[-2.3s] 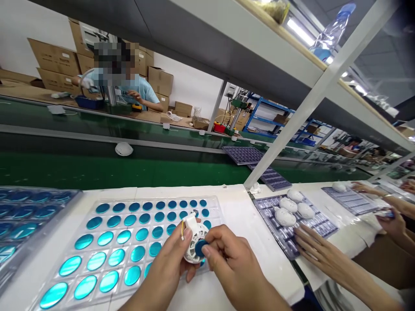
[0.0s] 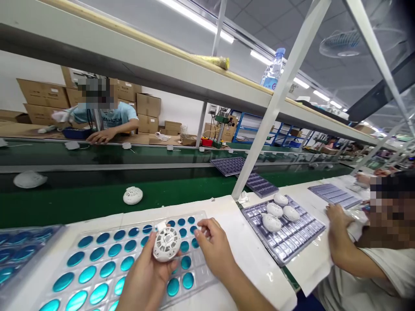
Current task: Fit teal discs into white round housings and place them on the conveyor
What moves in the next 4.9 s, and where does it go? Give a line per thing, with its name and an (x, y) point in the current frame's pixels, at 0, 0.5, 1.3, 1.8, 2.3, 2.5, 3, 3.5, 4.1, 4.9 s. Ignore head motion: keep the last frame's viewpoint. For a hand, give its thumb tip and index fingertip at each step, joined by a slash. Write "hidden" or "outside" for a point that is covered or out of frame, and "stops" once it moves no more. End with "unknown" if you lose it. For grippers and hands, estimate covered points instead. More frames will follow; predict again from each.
white round housing: (167, 244) (170, 253) (173, 262) (177, 262) (146, 188) (137, 185) stops
white round housing: hidden hidden hidden (299, 236) (302, 233) (274, 240) (156, 239) (158, 247) (160, 251) (165, 258)
teal disc: hidden (200, 248) (180, 273) (164, 262) hidden hidden hidden hidden hidden hidden
teal disc: hidden hidden hidden hidden hidden hidden hidden (190, 232) (170, 257) (167, 273)
left hand: (164, 233)/(171, 229) (165, 237)/(172, 232) (181, 263)/(181, 240) (165, 249)/(166, 238) (157, 196)/(154, 183) (177, 221)/(177, 223) (153, 229)/(160, 227) (162, 233)/(165, 236) (165, 236)/(167, 241) (170, 252)/(171, 246)
right hand: (194, 239)/(194, 228) (197, 246)/(202, 250) (183, 272)/(191, 238) (192, 268)/(196, 231) (293, 230)/(314, 226) (262, 241)/(279, 224) (194, 227)/(193, 225) (192, 232)/(191, 233) (175, 257)/(169, 259) (170, 271)/(166, 236)

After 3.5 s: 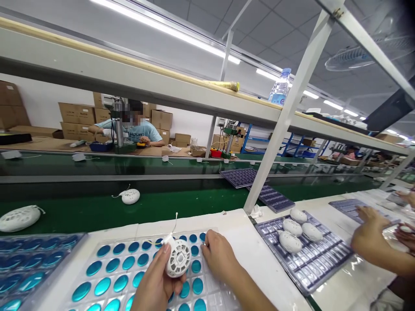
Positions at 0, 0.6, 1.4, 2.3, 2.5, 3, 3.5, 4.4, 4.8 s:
white round housing: (178, 257) (178, 261) (185, 261) (96, 232) (69, 223) stops
white round housing: (290, 241) (290, 241) (290, 241) (289, 236) (256, 241) (170, 243) (183, 250) (188, 257) (161, 225)
white round housing: hidden hidden hidden hidden hidden (292, 253) (292, 253) (292, 253) (269, 252)
teal disc: (204, 245) (186, 270) (185, 287) hidden hidden hidden hidden hidden hidden
teal disc: hidden (204, 235) (204, 235) (204, 235) (204, 235) (204, 237) (189, 260) (186, 279) (157, 230)
left hand: (179, 244)/(181, 248) (181, 247)/(182, 253) (188, 264)/(187, 259) unknown
right hand: (206, 245)/(205, 246) (191, 271)/(185, 272) (189, 285)/(182, 248) (285, 235)/(304, 225) (251, 247)/(265, 222) (205, 236)/(204, 234) (192, 261)/(194, 260) (187, 272)/(183, 241) (279, 244)/(284, 231)

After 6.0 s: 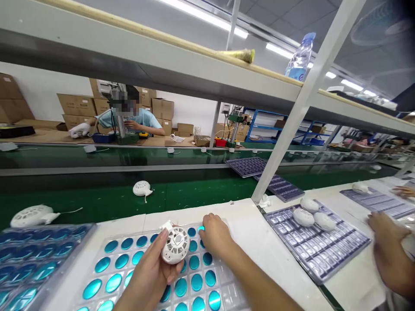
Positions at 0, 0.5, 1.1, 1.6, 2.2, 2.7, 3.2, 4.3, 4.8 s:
white round housing: (175, 244) (181, 246) (181, 251) (178, 263) (157, 196) (152, 193) stops
white round housing: hidden hidden (292, 236) (292, 236) (294, 228) (173, 230) (179, 241) (187, 256) (174, 232)
teal disc: (202, 230) (188, 256) (187, 255) (177, 274) hidden hidden hidden hidden hidden
teal disc: hidden hidden hidden hidden (204, 241) (204, 241) (205, 238) (187, 276) hidden
left hand: (171, 229)/(182, 229) (179, 237)/(184, 240) (185, 246)/(185, 237) (181, 256)/(181, 241) (156, 193)/(158, 190) (169, 224)/(175, 220) (175, 226)/(180, 234) (187, 250)/(184, 242) unknown
right hand: (203, 230)/(201, 229) (191, 257)/(189, 260) (187, 255)/(190, 232) (177, 274)/(172, 240) (285, 226)/(300, 213) (205, 224)/(202, 222) (208, 239)/(209, 242) (191, 269)/(180, 239) (281, 227)/(286, 213)

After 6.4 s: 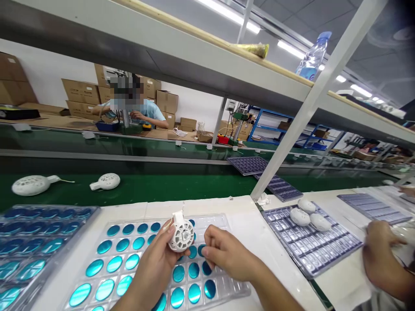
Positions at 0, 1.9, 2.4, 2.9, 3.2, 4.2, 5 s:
white round housing: (181, 235) (235, 234) (240, 234) (153, 208) (72, 184) stops
white round housing: hidden hidden (309, 225) (295, 223) (195, 235) (194, 249) (196, 252)
teal disc: (203, 251) (220, 246) (220, 240) hidden hidden hidden hidden
teal disc: (207, 268) (207, 268) (207, 268) (207, 268) (207, 268) (202, 251) (186, 253)
right hand: (205, 249)/(208, 250) (227, 242)/(212, 218) (248, 250)/(238, 219) (283, 224)/(296, 210) (206, 247)/(207, 230) (205, 251)/(204, 251) (202, 255)/(193, 235)

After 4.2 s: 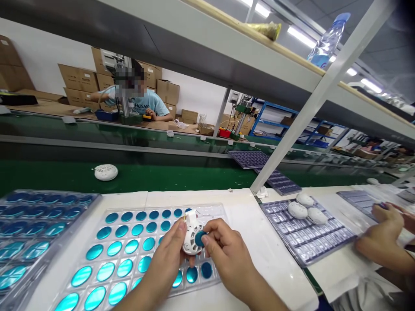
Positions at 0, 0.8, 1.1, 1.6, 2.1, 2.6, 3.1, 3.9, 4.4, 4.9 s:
white round housing: (193, 236) (195, 238) (178, 203) (161, 167) stops
white round housing: (298, 210) (298, 210) (300, 205) (277, 217) (186, 225) (189, 231) (194, 237) (215, 270) (103, 208) (5, 154)
teal disc: (200, 238) (185, 240) hidden hidden hidden hidden hidden hidden hidden hidden
teal disc: (206, 270) (206, 270) (206, 270) (206, 270) (205, 269) (205, 271) (200, 245) (200, 280) hidden hidden
left hand: (190, 221)/(195, 218) (192, 230)/(187, 228) unknown
right hand: (204, 238)/(202, 239) (200, 242)/(192, 224) (288, 203)/(297, 198) (268, 219)/(288, 201) (211, 271)/(209, 267) (210, 280)/(205, 271) (205, 246)/(207, 248) (209, 280)/(197, 235) (311, 202)/(312, 201) (310, 207)/(330, 209)

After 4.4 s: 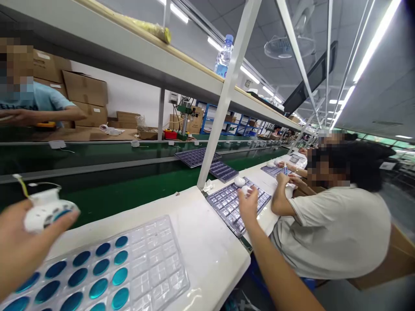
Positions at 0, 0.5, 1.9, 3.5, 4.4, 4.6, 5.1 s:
white round housing: (246, 191) (246, 195) (72, 276) outside outside stops
white round housing: (239, 181) (239, 181) (239, 181) hidden (104, 248) (42, 261) (72, 269)
teal disc: hidden hidden (85, 275) outside hidden hidden hidden
right hand: (237, 188)/(240, 186) (240, 191)/(252, 188) (93, 272)/(93, 273) (232, 180)/(251, 178) (91, 277)/(122, 205) (116, 248)/(111, 253) (119, 273)/(116, 272)

